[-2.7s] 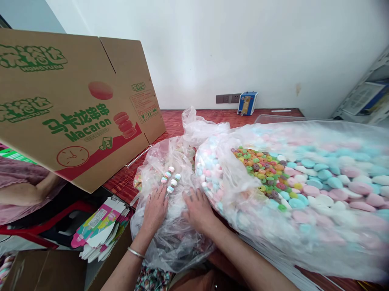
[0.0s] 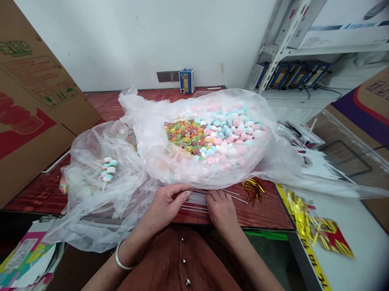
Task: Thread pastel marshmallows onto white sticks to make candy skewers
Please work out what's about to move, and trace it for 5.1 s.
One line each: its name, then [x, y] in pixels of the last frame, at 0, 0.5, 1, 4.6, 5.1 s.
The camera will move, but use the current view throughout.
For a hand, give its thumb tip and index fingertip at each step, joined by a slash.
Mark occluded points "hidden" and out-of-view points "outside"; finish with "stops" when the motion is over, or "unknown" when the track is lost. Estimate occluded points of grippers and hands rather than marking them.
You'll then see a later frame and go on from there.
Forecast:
bundle of white sticks: [199, 200] [204, 199] [203, 197] [200, 147] [200, 147]
left hand: [189, 192]/[195, 190] [189, 177]/[195, 175] [193, 178]/[198, 170] unknown
right hand: [210, 200]/[206, 201] [230, 202]/[222, 195] [212, 202]/[204, 195] unknown

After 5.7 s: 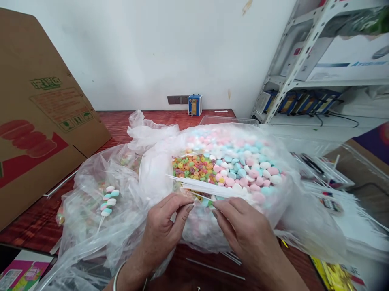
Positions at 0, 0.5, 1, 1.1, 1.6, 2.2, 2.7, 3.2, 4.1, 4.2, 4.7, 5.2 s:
bundle of white sticks: [207, 188] [192, 186] [212, 194] stops
single white skewer stick: hidden hidden [190, 184] [198, 180] [269, 182] [252, 180] [245, 185] [226, 184] [232, 192] [229, 188] [207, 180] [209, 180]
blue and white marshmallow: hidden hidden hidden hidden hidden [226, 169] [227, 182] [214, 173] [227, 182] [225, 179] [205, 177] [206, 176]
left hand: [187, 207]/[193, 205] [179, 201]/[184, 200] [177, 181]/[183, 179] [178, 196]/[185, 191] [223, 180]/[234, 175] [229, 168]/[230, 164] [235, 189]/[229, 176] [221, 178]/[216, 168] [208, 189]/[216, 170] [196, 175]/[201, 163] [193, 171]/[194, 170] [199, 174]/[199, 165]
right hand: [216, 216]/[211, 217] [192, 181]/[193, 187] [206, 188]/[202, 184] [217, 194]/[215, 188] [276, 189]/[267, 186] [241, 179]/[236, 184] [233, 184]/[229, 186] [241, 205]/[232, 187] [230, 192]/[227, 201] [231, 190]/[225, 191] [220, 192]/[213, 180] [216, 189]/[212, 191]

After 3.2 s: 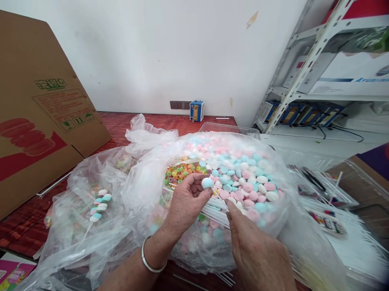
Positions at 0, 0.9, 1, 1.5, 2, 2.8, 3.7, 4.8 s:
single white skewer stick: [220, 196] [225, 205] [222, 200] [201, 189] [202, 190] [209, 191] [211, 191] [226, 211]
blue and white marshmallow: [207, 184] [221, 194] [218, 191] [200, 186] [200, 185] [206, 186] [207, 186] [223, 205]
left hand: [214, 190]/[210, 178] [200, 200]/[209, 181] [188, 184]/[195, 172] [187, 179]/[188, 178] [192, 184]/[193, 173] [186, 170]/[191, 172] [190, 172]/[192, 174] [223, 193]/[224, 203]
right hand: [234, 221]/[226, 200] [222, 205]/[220, 214] [224, 203]/[218, 203] [213, 203]/[207, 191] [210, 201]/[205, 202] [213, 201]/[212, 206] [214, 201]/[213, 208] [229, 210]/[224, 221]

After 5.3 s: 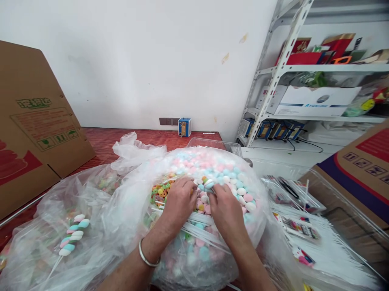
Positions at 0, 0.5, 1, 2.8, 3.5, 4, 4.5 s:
single white skewer stick: [211, 191] [218, 200] [210, 217] [210, 229] [190, 203] [187, 197] [196, 208]
blue and white marshmallow: [209, 185] [215, 192] [209, 214] [210, 222] [190, 202] [186, 195] [195, 205]
pink, blue and white marshmallow: hidden [205, 198] [194, 186] [200, 205] [182, 194] [178, 189] [187, 195]
left hand: [200, 190]/[200, 192] [209, 202]/[208, 195] [198, 190]/[193, 182] [203, 197]/[210, 209] [167, 188]/[171, 187] [167, 183]/[172, 182] [177, 181]/[179, 181]
right hand: [211, 193]/[209, 198] [208, 198]/[204, 192] [213, 226]/[208, 231] [206, 243]/[204, 230] [203, 212]/[198, 219] [196, 205]/[194, 214] [201, 213]/[201, 228]

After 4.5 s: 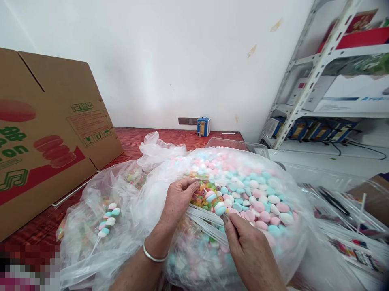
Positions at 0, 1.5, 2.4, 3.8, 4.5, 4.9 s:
single white skewer stick: [221, 211] [284, 232] [275, 232] [245, 243] [234, 239] [223, 239]
blue and white marshmallow: [220, 209] [283, 226] [273, 220] [243, 239] [233, 233] [225, 234]
pink, blue and white marshmallow: [211, 196] [277, 205] [268, 199] [233, 218] [230, 213] [217, 216]
pastel layered marshmallow: hidden hidden [257, 220] [220, 197] [227, 198] [215, 198]
left hand: [201, 182]/[202, 181] [242, 209]/[243, 211] [265, 229]/[260, 219] [228, 199]/[222, 190] [231, 204]/[229, 196] [215, 189]/[223, 193]
right hand: [227, 218]/[227, 234] [283, 240]/[269, 236] [259, 227]/[254, 220] [248, 254]/[236, 246] [236, 245]/[223, 232] [225, 249]/[216, 240]

